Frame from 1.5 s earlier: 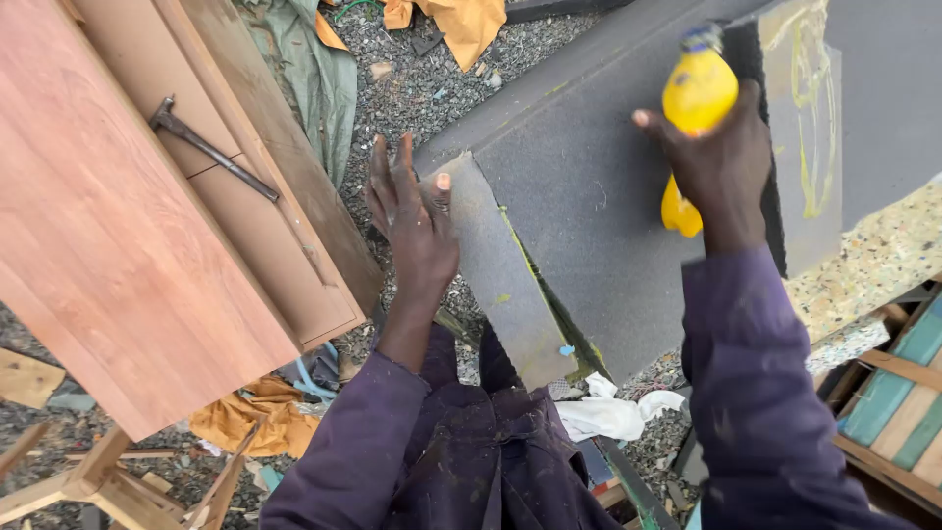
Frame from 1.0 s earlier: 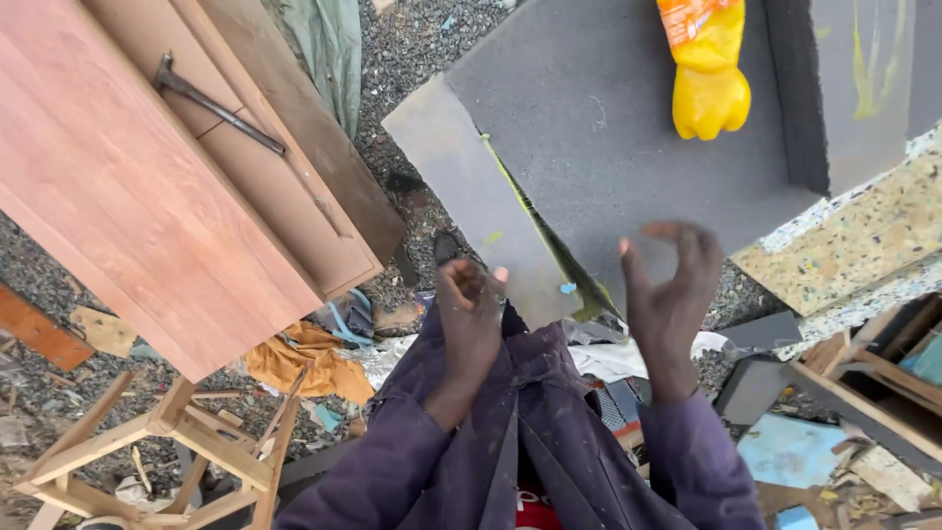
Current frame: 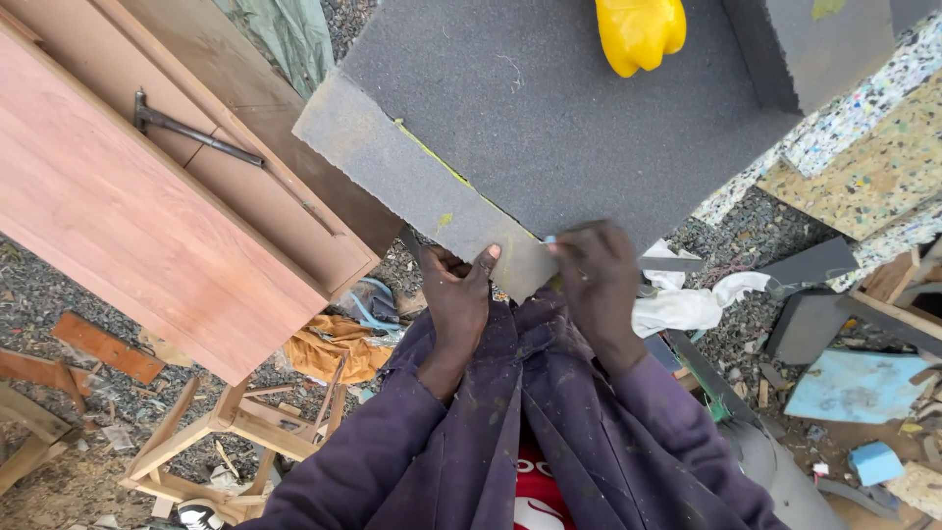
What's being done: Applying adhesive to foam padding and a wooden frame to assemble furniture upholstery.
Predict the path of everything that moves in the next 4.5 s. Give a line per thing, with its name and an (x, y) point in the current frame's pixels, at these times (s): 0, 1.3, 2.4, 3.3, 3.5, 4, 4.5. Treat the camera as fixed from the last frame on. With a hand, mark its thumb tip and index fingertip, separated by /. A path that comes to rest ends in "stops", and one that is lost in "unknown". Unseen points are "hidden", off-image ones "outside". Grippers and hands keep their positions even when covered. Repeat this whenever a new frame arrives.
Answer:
tiny blue foam scrap: (551, 238) (601, 165) (511, 231) (511, 231) (511, 231) (511, 231) hidden
left hand: (483, 246)/(455, 257) (503, 241)/(474, 259) (475, 203)/(414, 170) (411, 196)/(403, 169) (383, 126)/(333, 77) (406, 200)/(406, 169) (457, 265)/(461, 258)
right hand: (548, 240)/(551, 237) (607, 177)/(616, 187) (476, 166)/(447, 121) (388, 108)/(355, 46) (372, 106)/(348, 48) (529, 167)/(542, 170) (498, 295)/(493, 309)

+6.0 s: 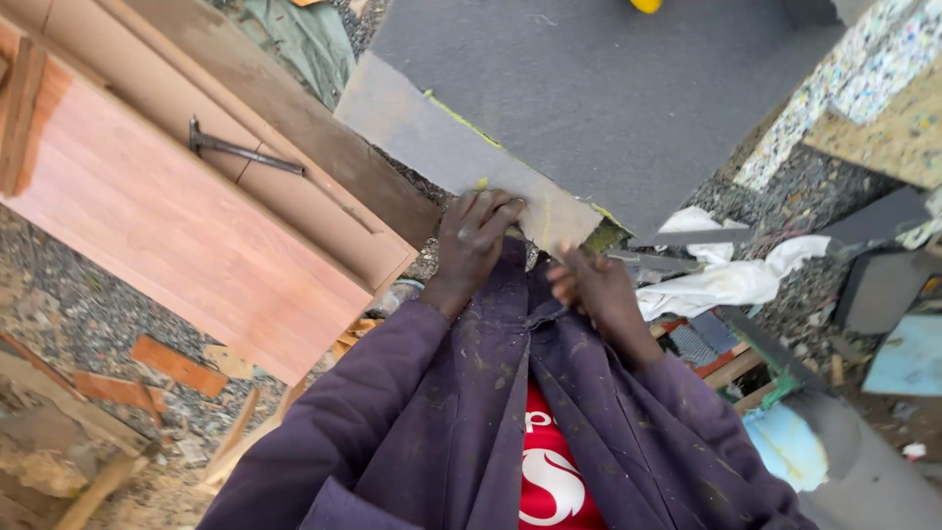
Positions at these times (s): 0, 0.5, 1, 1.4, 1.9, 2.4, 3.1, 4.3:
grey foam panel with yellow spot: (464, 159) (440, 141) (444, 134) (430, 134) (439, 140) (439, 140) (439, 140) (456, 162)
left hand: (522, 209)/(526, 202) (521, 217)/(515, 213) (494, 185)/(478, 131) (429, 171)/(410, 122) (412, 201)/(410, 153) (443, 160)/(414, 98) (504, 204)/(530, 177) (552, 245)/(542, 265)
right hand: (563, 244)/(553, 277) (503, 223)/(568, 141) (518, 222)/(582, 135) (528, 221)/(584, 131) (511, 218)/(580, 137) (506, 214)/(573, 139) (511, 237)/(565, 139) (581, 244)/(613, 185)

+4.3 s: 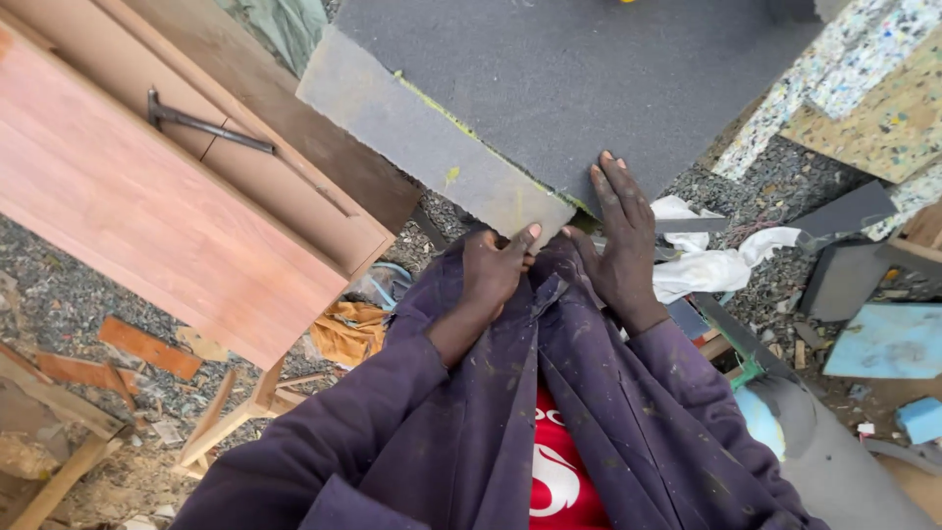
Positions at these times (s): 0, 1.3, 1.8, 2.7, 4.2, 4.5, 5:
glue-streaked grey foam block: (807, 9) (807, 9) (807, 9) (807, 9) (807, 9) (807, 9) (901, 34)
grey foam panel with yellow spot: (434, 140) (438, 131) (438, 131) (539, 51) (436, 142) stops
left hand: (531, 228)/(520, 248) (492, 232)/(503, 250) (435, 213)/(443, 200) (567, 189)/(579, 195) (750, 260)/(769, 188) (680, 260)/(694, 238) (628, 276)/(628, 233)
right hand: (558, 228)/(591, 169) (536, 199)/(590, 167) (542, 198)/(590, 164) (566, 185)/(615, 151) (752, 152)/(732, 195) outside (766, 118)/(937, 51)

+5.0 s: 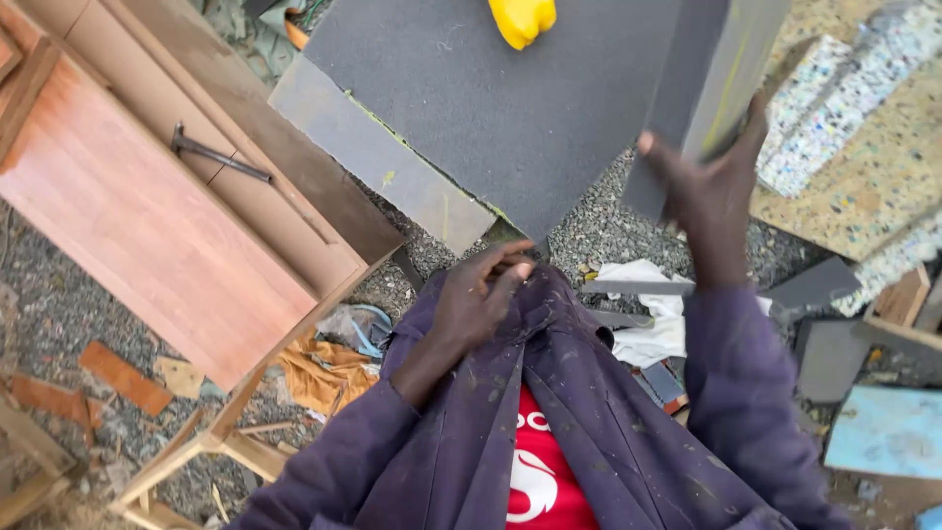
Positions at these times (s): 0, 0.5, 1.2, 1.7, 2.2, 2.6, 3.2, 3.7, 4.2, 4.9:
yellow Fanta glue bottle: (521, 18) hidden hidden hidden (518, 52) (491, 189) (535, 221) (553, 223) (568, 236) (541, 246)
glue-streaked grey foam block: (714, 81) (563, 338) (512, 330) (640, 318) (637, 341) (594, 357) (586, 370) (595, 381) (602, 377) (616, 387)
left hand: (532, 272)/(536, 239) (455, 406)/(480, 335) (430, 316)/(430, 290) unknown
right hand: (627, 140)/(753, 98) (619, 358)/(610, 340) (572, 301)/(569, 297) (707, 307)/(696, 299) (650, 331)/(675, 298) (604, 351)/(616, 307) (592, 369)/(613, 326) (604, 375)/(622, 336) (606, 376)/(625, 336) (620, 382)/(645, 346)

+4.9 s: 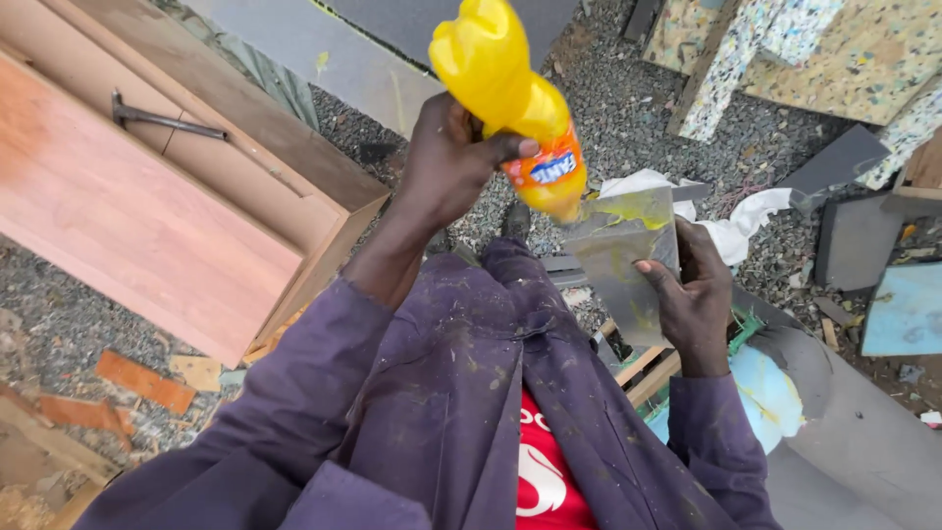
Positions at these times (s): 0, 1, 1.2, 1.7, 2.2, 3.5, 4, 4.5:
yellow Fanta glue bottle: (518, 109) (405, 37) (439, 46) (458, 22) (456, 12) (470, 19) (467, 71) (472, 75)
glue-streaked grey foam block: (630, 265) (657, 170) (567, 207) (564, 235) (560, 237) (598, 246) (596, 258) (588, 245)
left hand: (541, 147)/(534, 105) (435, 50)/(410, 20) (467, 58)/(445, 31) (490, 36)/(471, 6) (482, 38)/(460, 13) (498, 57)/(482, 24) (486, 84)/(463, 53) (489, 100)/(466, 66)
right hand: (634, 258)/(657, 214) (752, 119)/(711, 115) (644, 135)/(612, 146) (626, 158)/(599, 163) (621, 167)/(599, 166) (608, 202)/(563, 181) (628, 194)/(590, 186) (623, 172)/(583, 172)

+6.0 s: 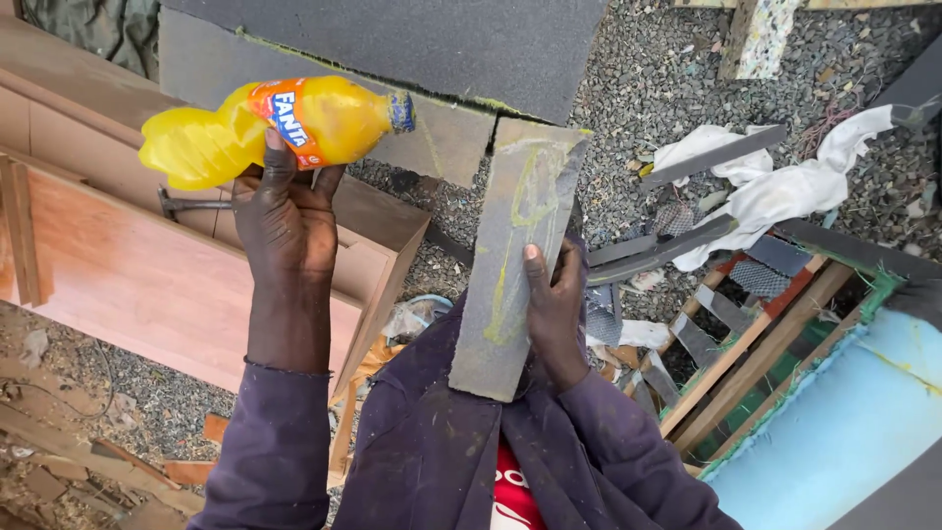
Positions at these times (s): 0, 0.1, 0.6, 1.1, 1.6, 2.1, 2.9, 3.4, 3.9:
yellow Fanta glue bottle: (277, 130) (274, 126) (281, 111) (352, 80) (271, 266) (303, 265) (324, 280) stops
glue-streaked grey foam block: (515, 259) (517, 254) (506, 247) (498, 250) (523, 252) (537, 244) (515, 265) stops
grey foam panel with yellow spot: (331, 91) (331, 91) (331, 91) (331, 91) (331, 91) (331, 91) (331, 91) (331, 91) (305, 107)
left hand: (266, 124)/(263, 111) (264, 124)/(262, 111) (270, 108)/(270, 95) (309, 69)/(329, 53) (265, 265)/(269, 257) (284, 262)/(280, 264) (290, 235)/(275, 215) (423, 249)/(412, 221) (448, 162)/(440, 182)
right hand: (530, 245)/(543, 238) (529, 239)/(542, 232) (512, 220)/(522, 223) (511, 218)/(522, 217) (536, 226)/(556, 241) (551, 220)/(556, 239) (547, 204)/(567, 195) (546, 194)/(539, 198) (541, 196)/(545, 191)

